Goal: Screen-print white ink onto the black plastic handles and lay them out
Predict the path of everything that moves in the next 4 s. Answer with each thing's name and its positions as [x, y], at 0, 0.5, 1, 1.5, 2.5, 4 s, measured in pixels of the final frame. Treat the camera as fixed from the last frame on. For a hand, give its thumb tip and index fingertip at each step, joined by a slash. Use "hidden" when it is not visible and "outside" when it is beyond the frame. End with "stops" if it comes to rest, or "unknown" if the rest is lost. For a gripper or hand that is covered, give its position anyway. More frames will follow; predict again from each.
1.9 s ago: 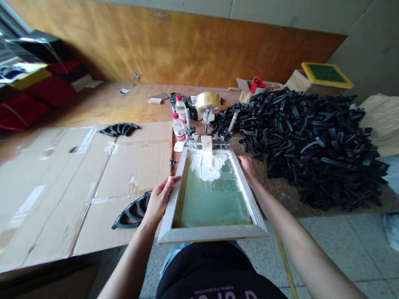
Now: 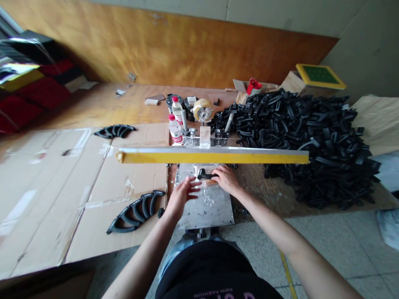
bunch of black plastic handles: [137, 211] [137, 211] [137, 211] [127, 217] [107, 211] [109, 204]
black plastic handle: [206, 174] [119, 239] [112, 237] hidden hidden hidden
black plastic handle: hidden hidden [238, 163] [204, 173] [207, 175] [207, 175]
left hand: [190, 175]/[195, 176] [118, 236]/[134, 234] [115, 235]/[119, 243] [141, 221]/[134, 216] [131, 213]/[127, 212] [120, 223]/[121, 213]

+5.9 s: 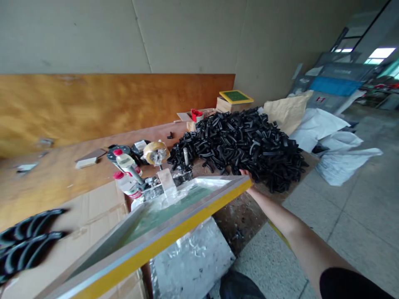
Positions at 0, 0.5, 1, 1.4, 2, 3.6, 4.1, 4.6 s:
aluminium screen printing frame: [165, 220] [165, 220] [183, 228] [193, 244] [193, 243] [181, 198] [181, 198] [191, 244]
small wooden squeegee: [166, 182] [166, 182] [166, 182] [173, 193] [179, 221] [160, 193] stops
black plastic handle: hidden [235, 176] [231, 180] hidden hidden hidden hidden outside
black plastic handle: hidden hidden hidden hidden hidden [227, 196] [185, 222] hidden

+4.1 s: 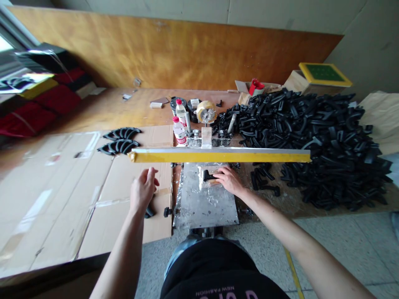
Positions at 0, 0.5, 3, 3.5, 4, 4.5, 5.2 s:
aluminium screen printing frame: [215, 154] [211, 191] [209, 155] [209, 155] [210, 184] [210, 191] [211, 194]
small wooden squeegee: [206, 136] [206, 136] [206, 136] [206, 136] [206, 136] [208, 165] [209, 147]
black plastic handle: [210, 176] hidden hidden hidden [133, 214] stops
black plastic handle: hidden hidden [252, 175] [216, 176] hidden hidden hidden
right hand: [215, 180]/[212, 176] [233, 158]/[232, 156] [243, 179]/[244, 178] [220, 179]/[217, 176] [235, 162]/[232, 161] [211, 168]/[209, 169] [213, 150]/[209, 137]

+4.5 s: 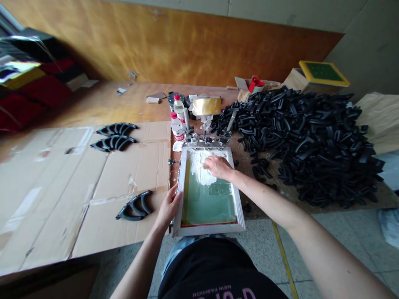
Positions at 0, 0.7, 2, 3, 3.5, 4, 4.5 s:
aluminium screen printing frame: [208, 189] [209, 192] [206, 152] [208, 192] [208, 189] [208, 190] [212, 149]
small wooden squeegee: [207, 164] [209, 145] [213, 141] [213, 141] [209, 173] [207, 167] [208, 133]
black plastic handle: hidden hidden [262, 170] hidden hidden hidden [211, 174]
left hand: [182, 192]/[180, 185] [177, 186]/[178, 180] unknown
right hand: [209, 166]/[207, 167] [212, 148]/[208, 135] [262, 172]/[261, 167] [234, 153]/[233, 145] [214, 173]/[210, 176] [208, 171]/[205, 169] [227, 159]/[227, 154]

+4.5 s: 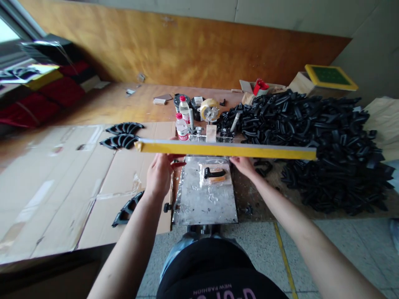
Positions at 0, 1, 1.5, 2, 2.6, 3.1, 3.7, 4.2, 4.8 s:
aluminium screen printing frame: [215, 149] [214, 152] [214, 152] [212, 190] [210, 189] [211, 192] [206, 152] stops
small wooden squeegee: [211, 133] [211, 133] [211, 133] [211, 133] [213, 172] [211, 156] [212, 134] stops
black plastic handle: [122, 218] [122, 218] [122, 218] [122, 218] [122, 218] [122, 218] [122, 218] [122, 218] [113, 218]
black plastic handle: [214, 174] [155, 205] [118, 224] [118, 224] [118, 224] [118, 224] [118, 224] [118, 224] [110, 226]
black plastic handle: hidden [249, 166] [211, 172] hidden hidden hidden [214, 173] [147, 220] [117, 235]
right hand: [230, 160]/[231, 155] [241, 168]/[241, 163] [211, 177]/[210, 175] [239, 157]/[238, 153] [217, 175]/[216, 177] [210, 161]/[206, 152] [221, 175]/[218, 170] [159, 217]/[156, 212] [135, 215]/[134, 207]

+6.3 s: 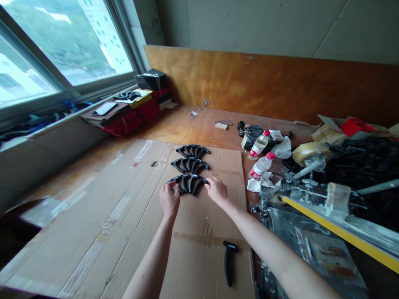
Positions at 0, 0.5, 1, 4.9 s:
bunch of black plastic handles: [190, 165] [190, 164] [188, 163] [249, 193]
left hand: [177, 185]/[176, 184] [201, 169]/[197, 164] [198, 170]/[195, 168] [286, 282]/[272, 270]
right hand: [206, 185]/[204, 181] [215, 196]/[214, 191] [215, 199]/[214, 191] outside

